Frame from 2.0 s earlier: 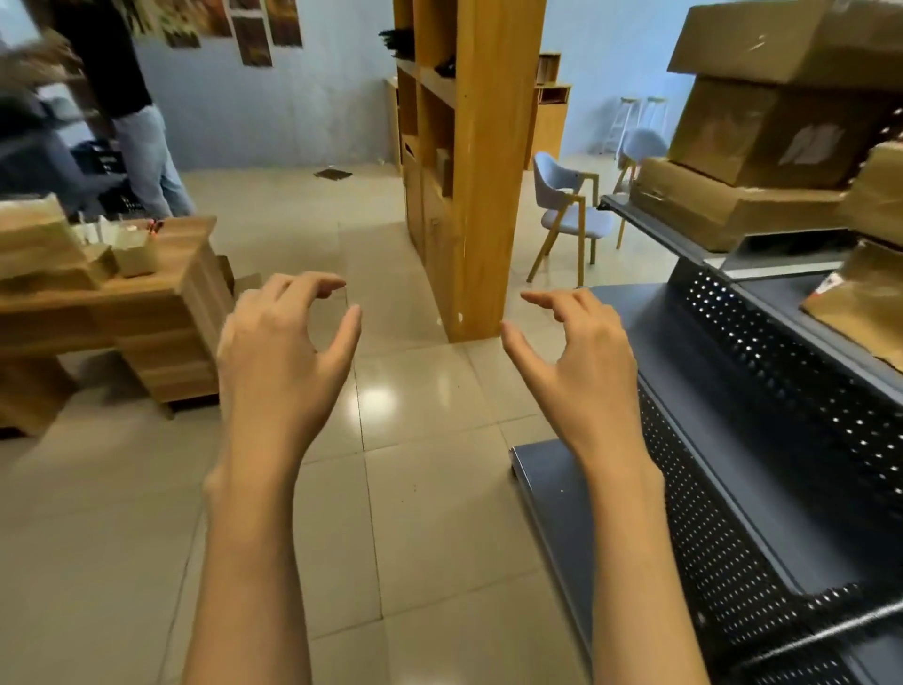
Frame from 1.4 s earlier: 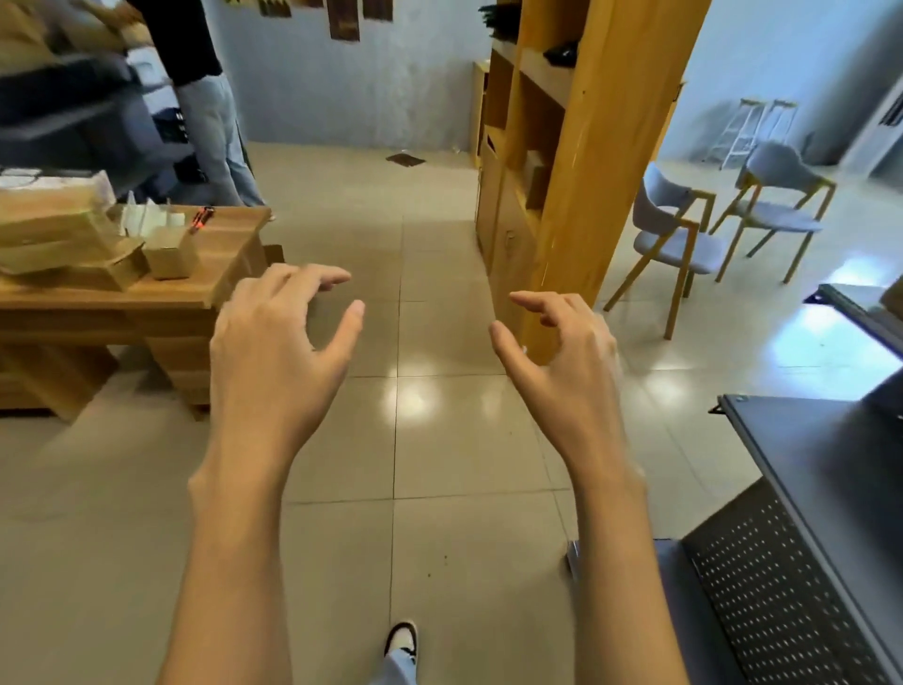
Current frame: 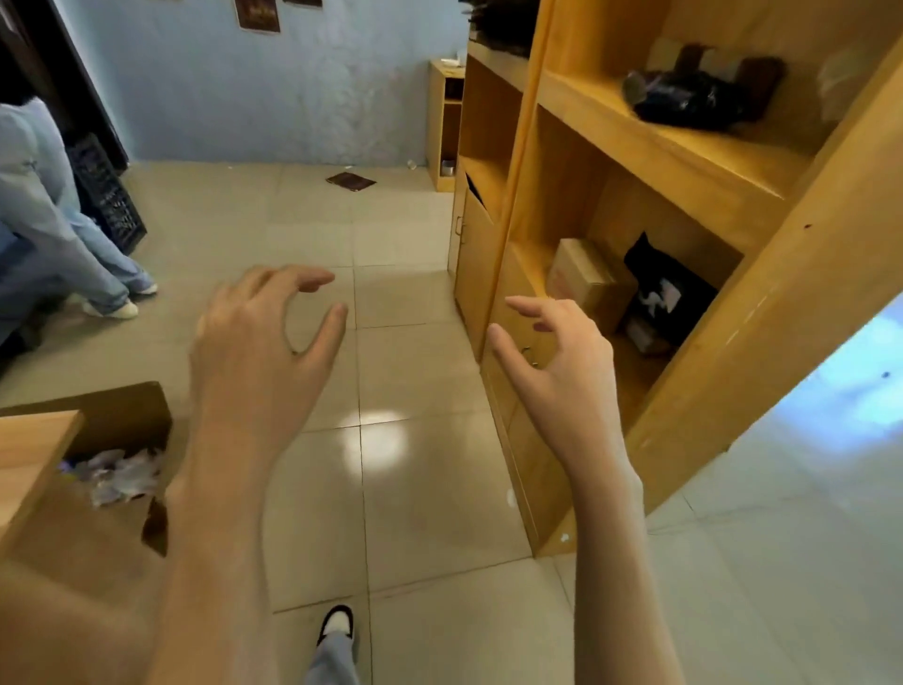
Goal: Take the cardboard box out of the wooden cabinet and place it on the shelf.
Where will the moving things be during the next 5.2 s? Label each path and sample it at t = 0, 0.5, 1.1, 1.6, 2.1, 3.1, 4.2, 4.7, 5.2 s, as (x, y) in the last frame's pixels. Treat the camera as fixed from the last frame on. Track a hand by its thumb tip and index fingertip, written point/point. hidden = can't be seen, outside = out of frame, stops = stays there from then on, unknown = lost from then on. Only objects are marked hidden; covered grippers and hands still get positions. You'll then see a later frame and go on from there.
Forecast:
cardboard box with red MAKEUP print: (587, 282) (587, 282) (587, 282) (587, 282) (587, 282) (587, 280) (537, 240) (500, 196) (510, 171)
left hand: (338, 304)/(326, 276) (374, 161)/(373, 149) (501, 98)/(505, 95) (548, 107)/(559, 104) (546, 152)/(556, 151) (586, 242)/(587, 246) (533, 202)/(550, 212) (519, 119)/(541, 185) (509, 118)/(524, 139)
right hand: (492, 322)/(503, 295) (433, 177)/(446, 170) (540, 112)/(553, 107) (573, 123)/(590, 120) (558, 164)/(573, 165) (599, 269)/(618, 301) (523, 221)/(542, 248) (461, 183)/(489, 184) (470, 153)/(497, 202)

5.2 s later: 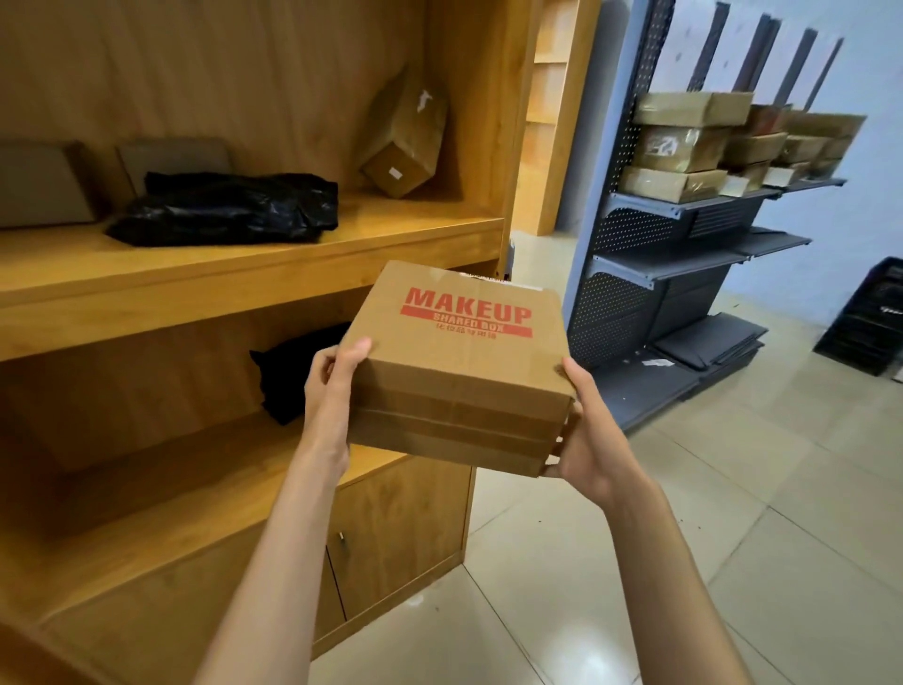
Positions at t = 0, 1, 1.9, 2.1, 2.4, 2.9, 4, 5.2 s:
cardboard box with red MAKEUP print: (460, 364) (462, 386) (458, 363) (461, 371) (491, 372) (619, 321) (712, 300) (831, 206)
left hand: (363, 342)/(363, 347) (383, 393)/(369, 315) (367, 355)/(383, 329) (368, 343)/(391, 328) (403, 293)/(414, 301) (663, 399)/(562, 277) (684, 312)/(676, 281) (792, 197)/(773, 186)
right hand: (559, 362)/(524, 382) (601, 324)/(525, 342) (562, 367)/(558, 323) (547, 413)/(581, 300) (546, 402)/(622, 295) (639, 356)/(715, 307) (765, 320)/(823, 276) (880, 220)/(883, 215)

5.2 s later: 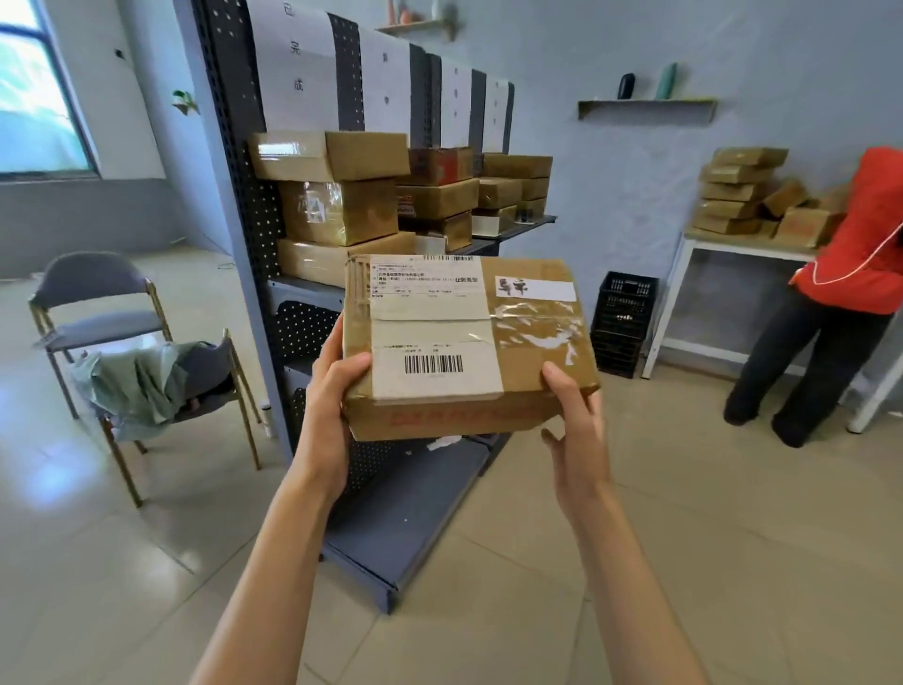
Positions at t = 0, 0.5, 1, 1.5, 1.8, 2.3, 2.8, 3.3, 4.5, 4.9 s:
cardboard box with red MAKEUP print: (466, 343) (556, 242) (577, 184) (572, 158) (570, 133) (515, 104) (468, 105) (453, 109) (523, 137) (523, 137)
left hand: (368, 356)/(364, 311) (506, 255)/(474, 233) (544, 196)/(523, 181) (559, 162)/(529, 158) (564, 149)/(516, 133) (514, 112)/(471, 89) (460, 101)/(436, 74) (445, 112)/(418, 89) (515, 215)/(506, 219) (551, 243)/(541, 244)
right hand: (543, 374)/(553, 345) (598, 267)/(604, 253) (611, 201)/(616, 196) (588, 174)/(585, 165) (572, 148)/(571, 142) (516, 119)/(516, 101) (477, 99)/(471, 88) (457, 110)/(455, 99) (518, 207)/(511, 204) (541, 234)/(529, 230)

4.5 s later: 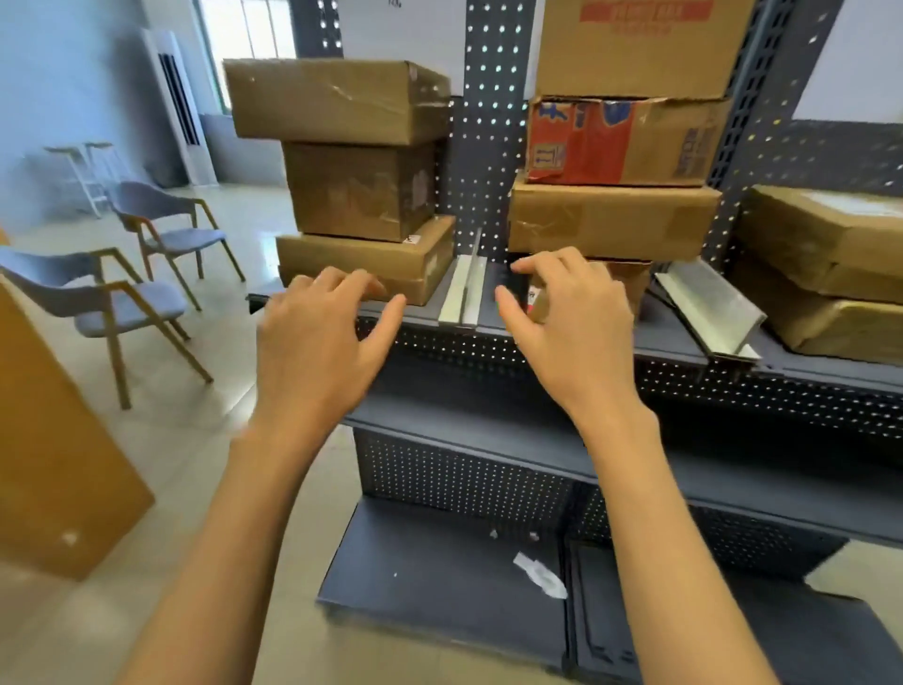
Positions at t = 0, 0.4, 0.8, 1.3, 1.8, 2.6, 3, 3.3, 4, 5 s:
left hand: (399, 296)/(378, 294) (59, 397)/(44, 375) outside outside outside outside outside outside outside outside
right hand: (502, 288)/(515, 273) (214, 366)/(239, 339) outside outside outside outside outside outside outside outside

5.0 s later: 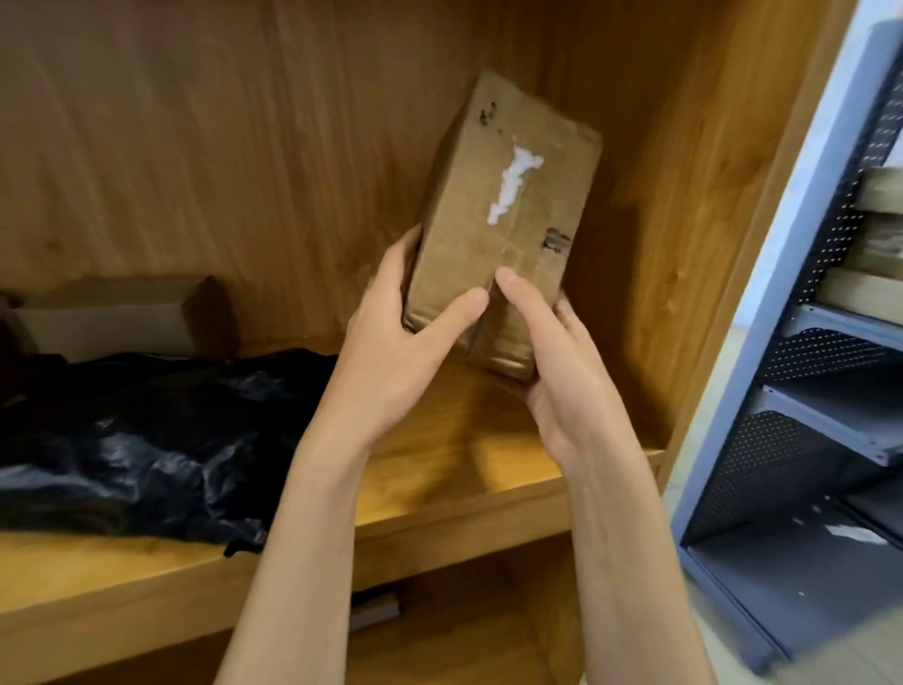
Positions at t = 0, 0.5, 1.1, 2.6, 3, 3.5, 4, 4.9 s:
small cardboard box with red-bordered sticker: (501, 226) (506, 425) outside outside hidden outside outside outside
left hand: (486, 282)/(437, 215) (474, 601)/(399, 404) unknown
right hand: (494, 270)/(506, 259) (584, 579)/(570, 415) unknown

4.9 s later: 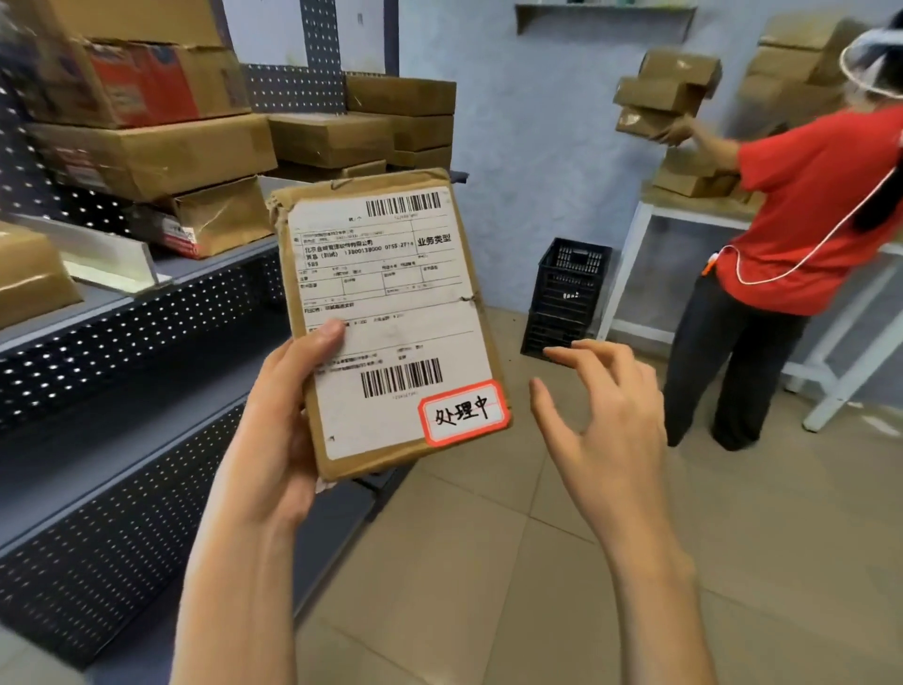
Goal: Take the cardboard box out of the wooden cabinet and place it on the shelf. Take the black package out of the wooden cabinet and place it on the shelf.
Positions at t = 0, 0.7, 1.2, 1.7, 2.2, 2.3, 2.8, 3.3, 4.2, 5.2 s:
small cardboard box with red-bordered sticker: (389, 322) (416, 216) (374, 141) (330, 60) (300, 90) (290, 102) (295, 119) (285, 98) (285, 98) hidden
left hand: (349, 330)/(348, 312) (420, 189)/(423, 185) (414, 111)/(394, 116) (365, 49)/(377, 52) (326, 46)/(330, 58) (308, 58)/(311, 66) (308, 56)/(314, 69) (351, 104)/(339, 99) (395, 244)/(381, 243) unknown
right hand: (535, 376)/(546, 352) (501, 220)/(504, 212) (461, 144)/(459, 137) (399, 97)/(399, 87) (370, 84)/(367, 75) (366, 85)/(363, 77) (367, 88)/(364, 81) (390, 122)/(384, 114) (412, 214)/(397, 207) unknown

